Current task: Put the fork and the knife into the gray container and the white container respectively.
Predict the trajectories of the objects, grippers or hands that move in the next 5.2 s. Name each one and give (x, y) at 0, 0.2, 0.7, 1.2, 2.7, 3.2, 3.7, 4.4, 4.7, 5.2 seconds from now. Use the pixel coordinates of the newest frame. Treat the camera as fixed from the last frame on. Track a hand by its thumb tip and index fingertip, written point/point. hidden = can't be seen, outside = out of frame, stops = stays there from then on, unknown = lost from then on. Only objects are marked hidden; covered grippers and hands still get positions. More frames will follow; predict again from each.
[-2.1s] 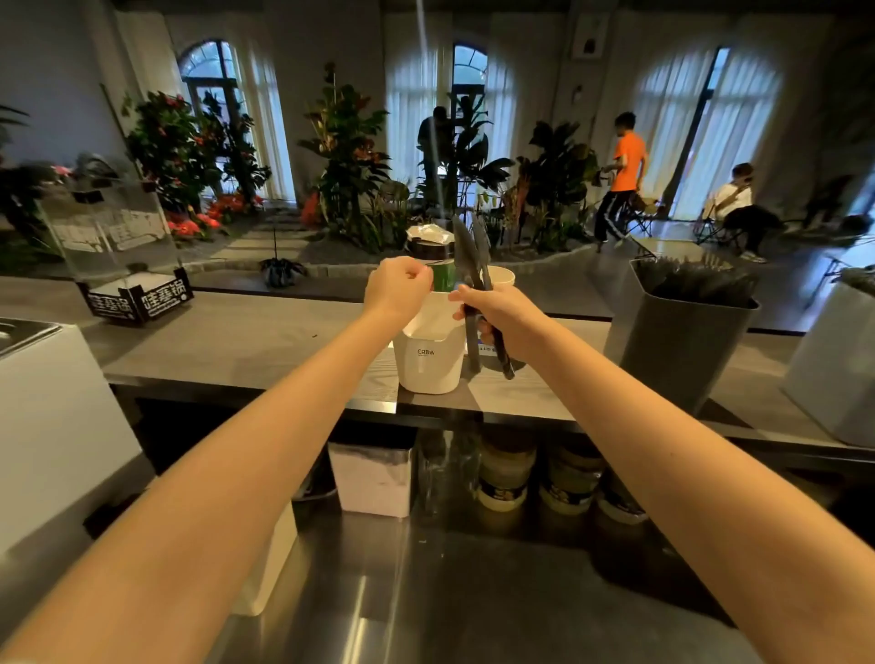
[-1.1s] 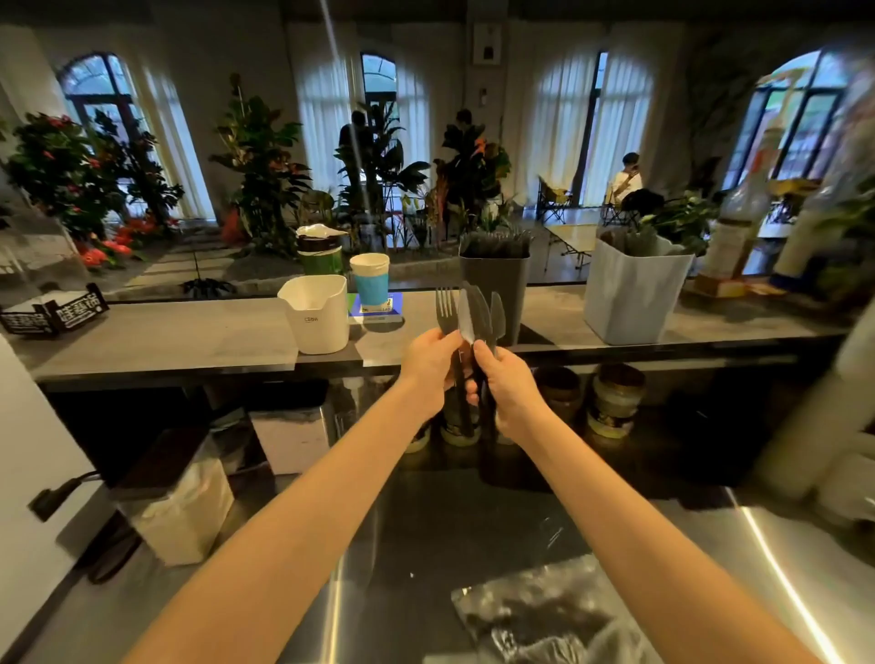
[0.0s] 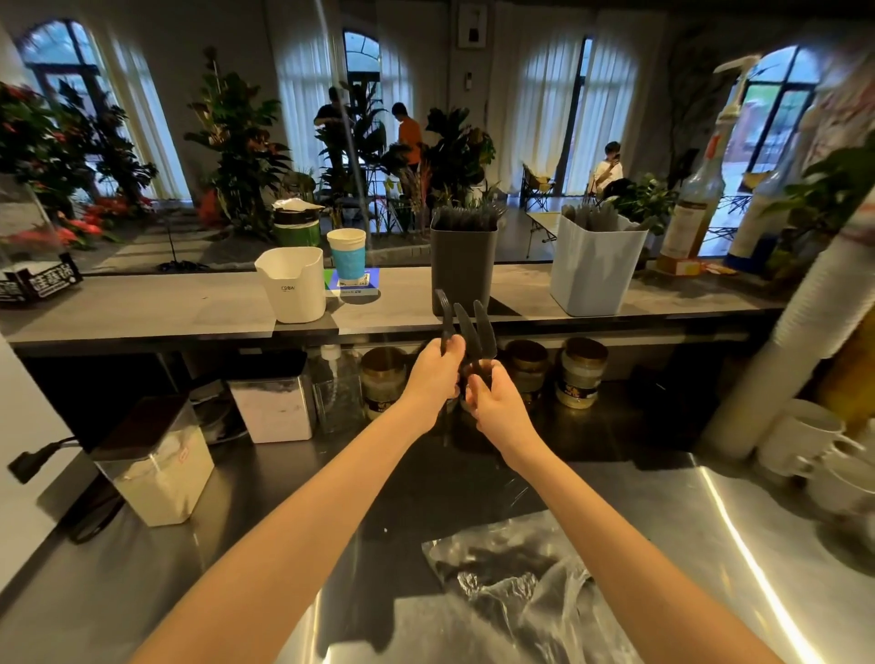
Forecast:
black plastic fork: (446, 340) (446, 325) (452, 241) (472, 182) hidden hidden hidden hidden hidden hidden
small bunch of black plastic knives: (479, 359) (480, 351) (484, 259) (507, 202) (502, 214) (542, 248) (629, 226) (627, 169) (603, 198) (611, 219)
left hand: (454, 334)/(465, 343) (455, 325)/(467, 329) (460, 232)/(472, 246) (462, 146)/(465, 142) (462, 194)/(458, 177) (550, 210)/(540, 216) (634, 179)/(641, 179) (643, 140)/(641, 141) (608, 208)/(599, 203) (610, 211)/(588, 204)
right hand: (466, 374)/(461, 369) (457, 362)/(461, 356) (466, 277)/(464, 283) (487, 203)/(486, 204) (507, 187)/(489, 207) (535, 232)/(533, 238) (626, 221)/(609, 222) (621, 169)/(619, 165) (615, 193)/(612, 171) (634, 193)/(629, 188)

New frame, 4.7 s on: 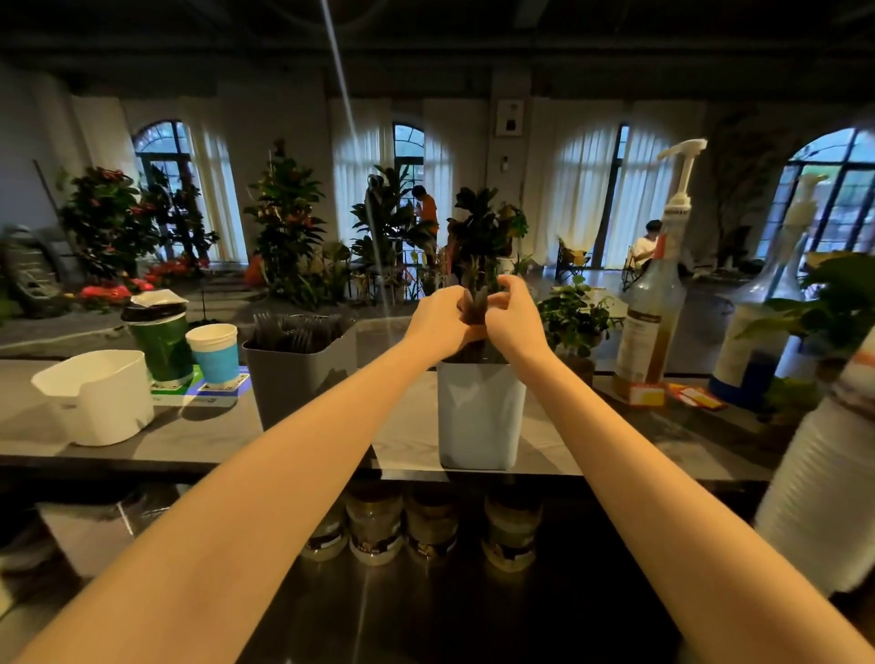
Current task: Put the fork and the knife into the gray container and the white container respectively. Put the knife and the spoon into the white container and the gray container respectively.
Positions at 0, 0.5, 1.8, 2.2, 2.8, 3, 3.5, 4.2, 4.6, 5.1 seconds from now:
small bunch of black plastic knives: (477, 312) (484, 341) hidden hidden hidden hidden hidden hidden hidden hidden
left hand: (481, 326)/(471, 318) (479, 332)/(459, 319) outside outside outside outside outside outside outside outside
right hand: (489, 308)/(494, 278) (507, 311)/(511, 301) outside outside outside outside outside outside outside outside

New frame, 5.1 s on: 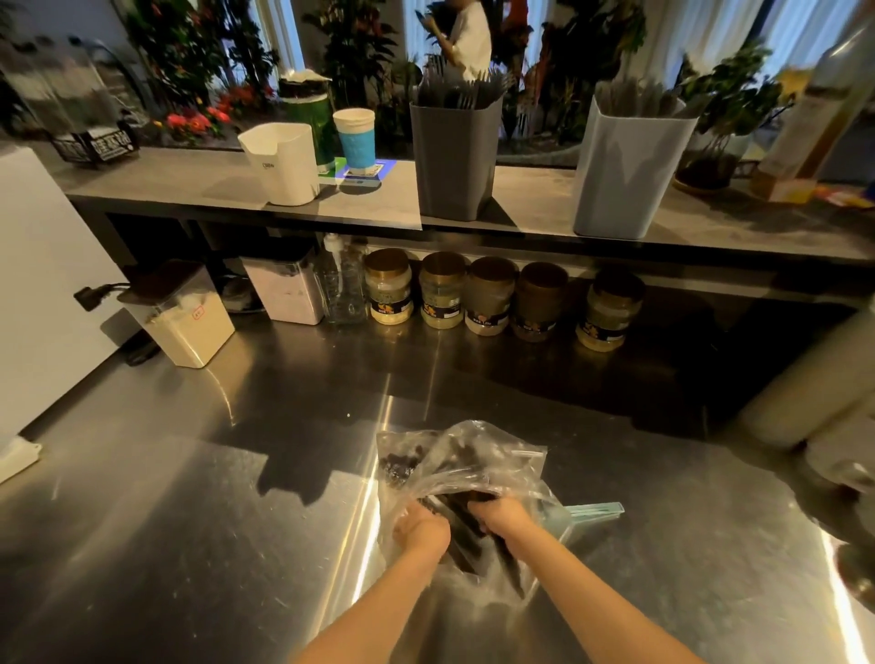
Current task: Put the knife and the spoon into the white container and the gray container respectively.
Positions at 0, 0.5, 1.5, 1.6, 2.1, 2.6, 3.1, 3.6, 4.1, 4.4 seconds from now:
clear plastic bag: (465, 500) (468, 503) (475, 525) (475, 531) (477, 528) (487, 533) stops
large bunch of black plastic knives: (468, 528) (459, 475) (461, 496) (462, 502) (475, 605) hidden (436, 613) (503, 476) (556, 435) (575, 425)
left hand: (432, 517)/(403, 503) (443, 495)/(431, 499) (472, 498)/(474, 507) (471, 497)/(473, 505) (486, 510)/(487, 513) unknown
right hand: (472, 502)/(471, 501) (462, 513)/(456, 507) (490, 490)/(478, 492) (495, 479)/(481, 482) (486, 485)/(480, 495) (453, 505)/(452, 531) (448, 417)/(431, 425) (495, 357)/(492, 388) (572, 343)/(566, 345) (602, 346)/(591, 346)

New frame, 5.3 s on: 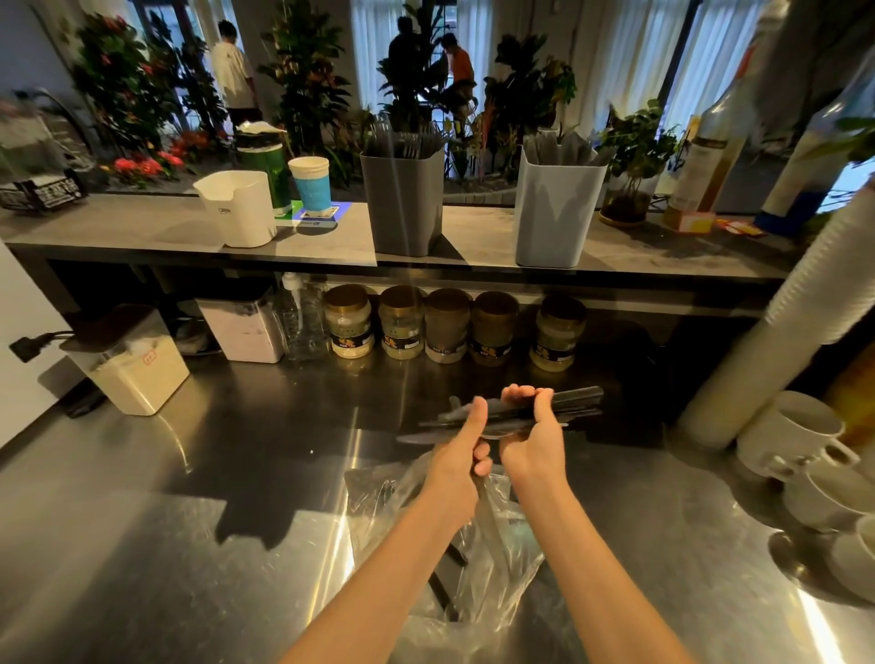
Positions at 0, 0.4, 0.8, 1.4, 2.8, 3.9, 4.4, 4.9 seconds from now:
large bunch of black plastic knives: (503, 416) (469, 412) (461, 404) (490, 430) (509, 429) (506, 448) (506, 460) (508, 463)
translucent plastic spoon: hidden hidden hidden (465, 409) hidden (498, 434) (503, 443) (508, 452)
left hand: (488, 401)/(495, 421) (460, 399)/(469, 407) (453, 381)/(454, 391) (422, 360)/(443, 388) (443, 413)/(451, 395) (485, 430)/(495, 436) (487, 434)/(489, 435) (495, 433)/(499, 443)
right hand: (538, 388)/(520, 391) (513, 404)/(486, 392) (577, 384)/(503, 394) (462, 445)/(456, 446) (478, 439)/(489, 451) (507, 439)/(483, 462) (499, 454)/(493, 455) (534, 449)/(504, 489)

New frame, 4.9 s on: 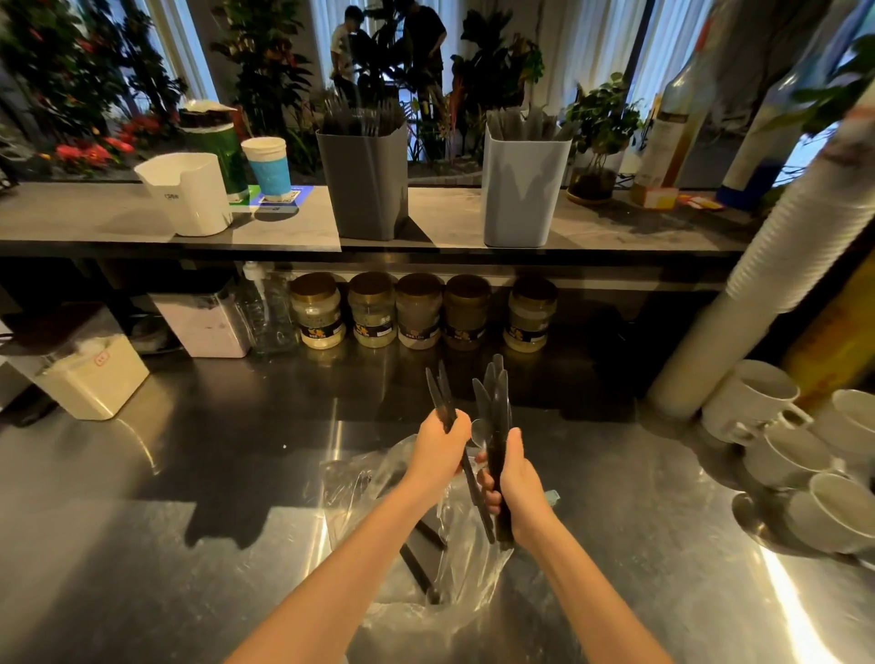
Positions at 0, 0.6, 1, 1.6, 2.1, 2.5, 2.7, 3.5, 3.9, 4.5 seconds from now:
large bunch of black plastic knives: (481, 445) (473, 445) (470, 446) (458, 443) (466, 442) (468, 442) (470, 443) (464, 460) (459, 445) (452, 446)
translucent plastic spoon: (481, 434) (482, 435) (490, 434) (500, 434) hidden hidden hidden hidden hidden (498, 445)
left hand: (468, 417)/(472, 426) (465, 409)/(468, 415) (473, 411)/(474, 424) (459, 406)/(466, 414) (457, 411)/(459, 406) (467, 403)/(463, 408) (468, 408)/(462, 410) (463, 420)/(460, 416) (461, 404)/(458, 398) (454, 405)/(452, 400)
right hand: (507, 430)/(479, 472) (479, 442)/(468, 461) (469, 452)/(471, 468) (486, 445)/(484, 458) (495, 439)/(473, 463) (486, 442)/(476, 466) (479, 445)/(474, 463) (471, 473)/(465, 482) (475, 471)/(463, 483) (469, 475)/(489, 482)

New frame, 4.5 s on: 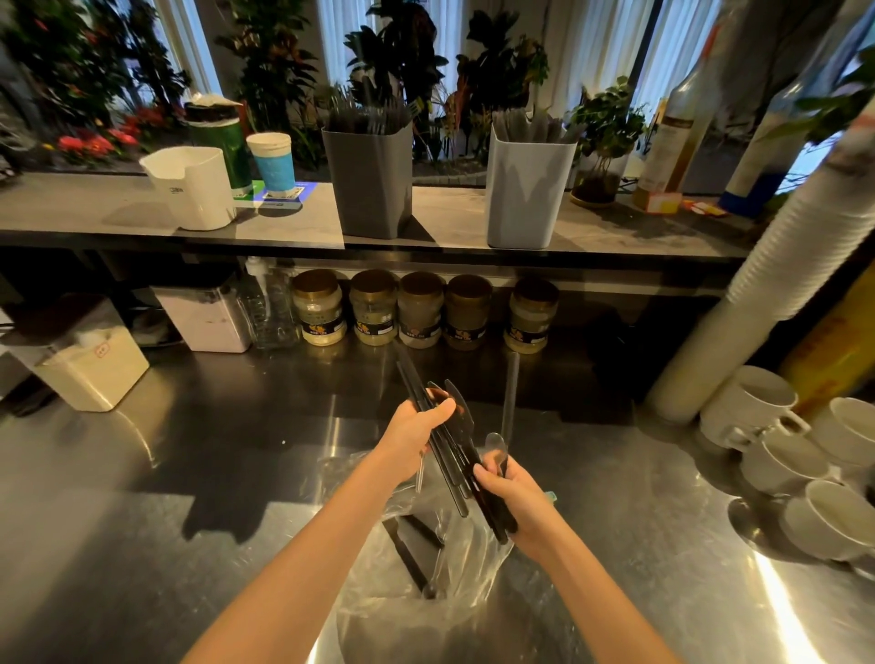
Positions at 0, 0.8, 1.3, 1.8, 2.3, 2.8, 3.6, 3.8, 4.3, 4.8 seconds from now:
large bunch of black plastic knives: (451, 445) (462, 462) (458, 436) (474, 442) (459, 488) (465, 469) (477, 485) (505, 458) (524, 437) (530, 434)
translucent plastic spoon: (498, 445) (495, 440) (527, 442) (540, 419) (480, 450) (511, 421) (526, 426) (567, 420) (596, 425) (575, 424)
left hand: (454, 405)/(452, 399) (476, 424)/(481, 430) (468, 396)/(478, 417) (494, 441)/(491, 433) (471, 507)/(462, 483) (487, 466)/(491, 478) (515, 485)/(513, 502) (497, 443)/(506, 488) (452, 420)/(486, 434) (496, 440)/(523, 483)
right hand: (468, 474)/(487, 481) (471, 453)/(462, 443) (508, 455)/(499, 468) (511, 425)/(496, 417) (446, 471)/(448, 470) (476, 438)/(475, 432) (472, 440)/(470, 453) (511, 422)/(511, 429) (542, 406)/(547, 407) (525, 404)/(517, 419)

